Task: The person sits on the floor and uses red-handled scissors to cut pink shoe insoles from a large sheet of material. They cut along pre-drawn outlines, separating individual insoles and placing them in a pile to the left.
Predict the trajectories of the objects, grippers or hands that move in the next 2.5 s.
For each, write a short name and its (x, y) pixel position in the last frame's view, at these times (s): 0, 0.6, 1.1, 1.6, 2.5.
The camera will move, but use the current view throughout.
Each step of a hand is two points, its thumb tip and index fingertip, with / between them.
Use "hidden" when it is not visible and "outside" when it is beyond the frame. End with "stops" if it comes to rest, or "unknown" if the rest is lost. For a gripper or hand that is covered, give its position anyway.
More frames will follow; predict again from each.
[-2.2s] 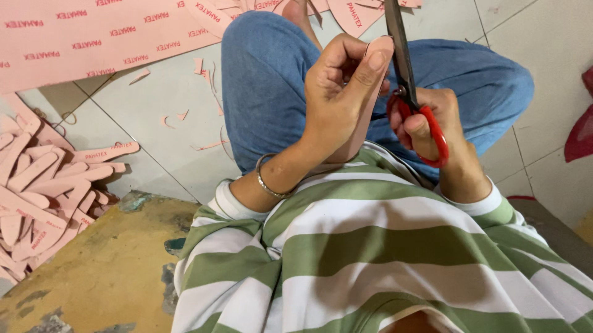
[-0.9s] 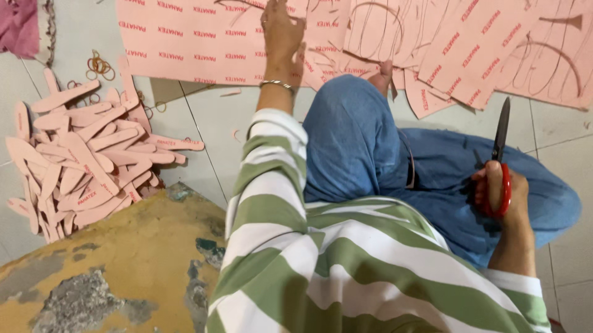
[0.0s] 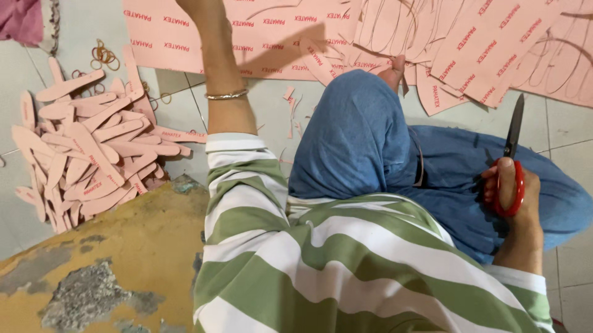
red-handled scissors: (509, 162) (508, 163) (507, 167) (517, 126) (530, 74)
pink piece with insole outline: hidden hidden hidden (377, 9) (505, 41)
right hand: (506, 157)/(490, 176) (505, 162)/(490, 179) (504, 163)/(489, 179) (501, 131)/(495, 134) (492, 79)/(496, 66)

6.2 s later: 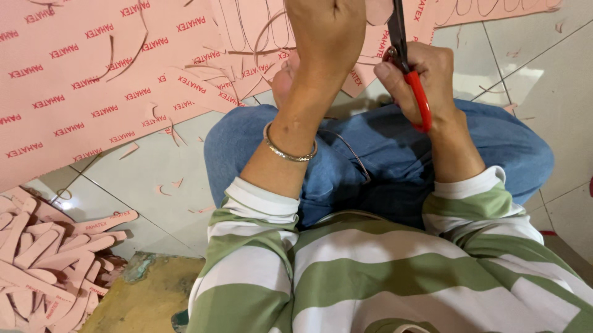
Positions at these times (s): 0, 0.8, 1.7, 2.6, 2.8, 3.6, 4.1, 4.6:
red-handled scissors: (403, 63) (402, 60) (403, 53) (409, 58) (404, 54) (423, 76) (423, 84) (432, 95)
pink piece with insole outline: hidden (385, 9) outside (381, 6) (379, 3) (383, 8) (390, 11) (405, 14)
right hand: (377, 67)/(389, 78) (377, 68)/(381, 68) (379, 68)/(387, 65) (385, 67)/(390, 73) (381, 68)/(383, 73) (386, 67)/(388, 76) (389, 62)/(387, 73) (392, 55)/(387, 49)

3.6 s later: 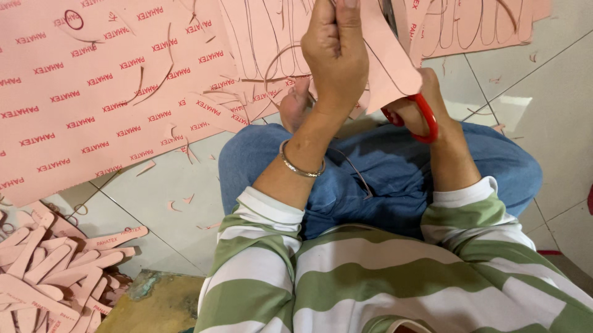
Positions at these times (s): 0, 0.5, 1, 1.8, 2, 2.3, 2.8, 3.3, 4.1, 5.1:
red-handled scissors: (415, 100) (416, 107) (425, 115) (422, 83) (439, 114) (440, 137) (430, 143) (475, 111) (423, 106) (426, 92)
pink piece with insole outline: (375, 42) (382, 44) (394, 46) (377, 17) (383, 29) (378, 42) (391, 48) (354, 7) (377, 34) (382, 37)
left hand: outside/(354, 22) (357, 3)/(362, 22) (368, 4)/(375, 16) outside outside/(354, 15) outside/(374, 23) outside/(381, 26) outside/(306, 4) outside/(345, 17) outside/(356, 35)
right hand: (382, 93)/(384, 100) (384, 87)/(383, 97) (386, 81)/(382, 77) (391, 79)/(402, 80) (402, 93)/(412, 86) (398, 105)/(390, 102) (395, 102)/(389, 94) (459, 131)/(438, 128) (418, 132)/(411, 129) (397, 109)/(404, 105)

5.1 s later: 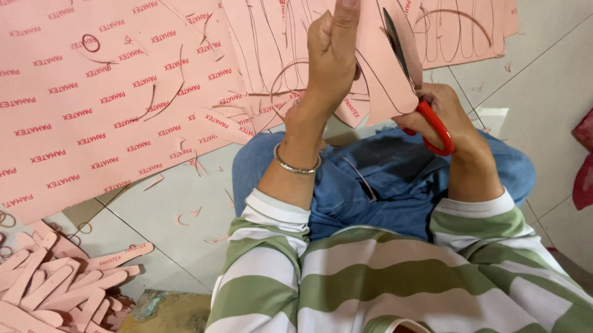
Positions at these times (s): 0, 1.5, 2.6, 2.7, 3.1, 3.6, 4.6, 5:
red-handled scissors: (419, 100) (496, 133) (457, 131) (458, 133) (455, 138) (447, 149) (468, 155) (464, 188)
pink piece with insole outline: (378, 51) (512, 82) (473, 89) (472, 89) (471, 93) (459, 104) (488, 106) (485, 112)
left hand: (346, 4)/(354, 50) (198, 147)/(189, 140) (200, 203)/(189, 195) (185, 200)/(173, 188) (213, 116)/(198, 92) unknown
right hand: (394, 116)/(399, 113) (490, 134)/(497, 134) (444, 136)/(461, 139) (444, 135)/(461, 139) (443, 142)/(464, 141) (435, 154)/(457, 153) (460, 149)/(474, 146) (450, 182)/(447, 172)

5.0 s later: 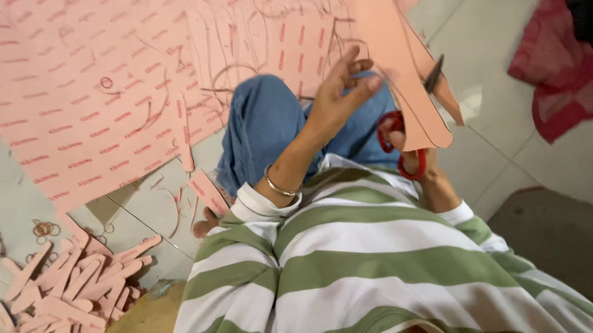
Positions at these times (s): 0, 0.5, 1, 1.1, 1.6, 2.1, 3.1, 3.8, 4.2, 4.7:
red-handled scissors: (408, 134) (411, 177) (421, 168) (423, 170) (422, 168) (420, 172) (405, 153) (399, 162) (406, 160) (405, 161)
pink piece with insole outline: (398, 65) (354, 97) (365, 112) (365, 111) (357, 119) (353, 114) (299, 95) (350, 109) (361, 116) (362, 114)
left hand: (374, 86)/(360, 56) (367, 113)/(354, 94) (382, 139)/(369, 111) (380, 141)/(370, 115) (370, 139)/(374, 147) (367, 133)/(370, 140) (290, 89)/(293, 92) (349, 109)/(355, 110) (364, 123)/(373, 128) (370, 125)/(378, 134)
right hand: (393, 131)/(391, 125) (388, 177)/(384, 164) (401, 172)/(400, 134) (407, 169)/(399, 138) (401, 185)/(403, 142) (394, 171)/(392, 153) (410, 175)/(387, 162) (406, 178)/(390, 174) (414, 178)/(386, 173) (409, 170)/(379, 162)

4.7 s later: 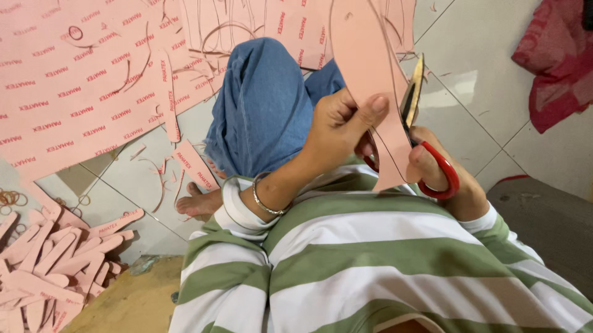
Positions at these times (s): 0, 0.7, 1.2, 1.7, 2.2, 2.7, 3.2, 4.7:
red-handled scissors: (413, 141) (405, 152) (396, 119) (382, 108) (396, 119) (405, 140) (408, 149) (401, 149)
pink piece with insole outline: (372, 88) (364, 96) (364, 108) (352, 99) (355, 110) (359, 115) (355, 118) (361, 122)
left hand: (380, 100)/(387, 110) (364, 100)/(369, 114) (360, 97)/(367, 122) (356, 102)/(361, 115) (359, 113)/(369, 132) (373, 126)/(369, 140) (373, 133)/(372, 143) (368, 114)/(364, 136)
right hand: (419, 150)/(383, 141) (409, 173)/(398, 153) (416, 177)/(373, 141) (376, 153)/(366, 132) (382, 155)/(370, 148) (409, 153)/(386, 156) (405, 172)/(403, 159) (387, 163)/(382, 143)

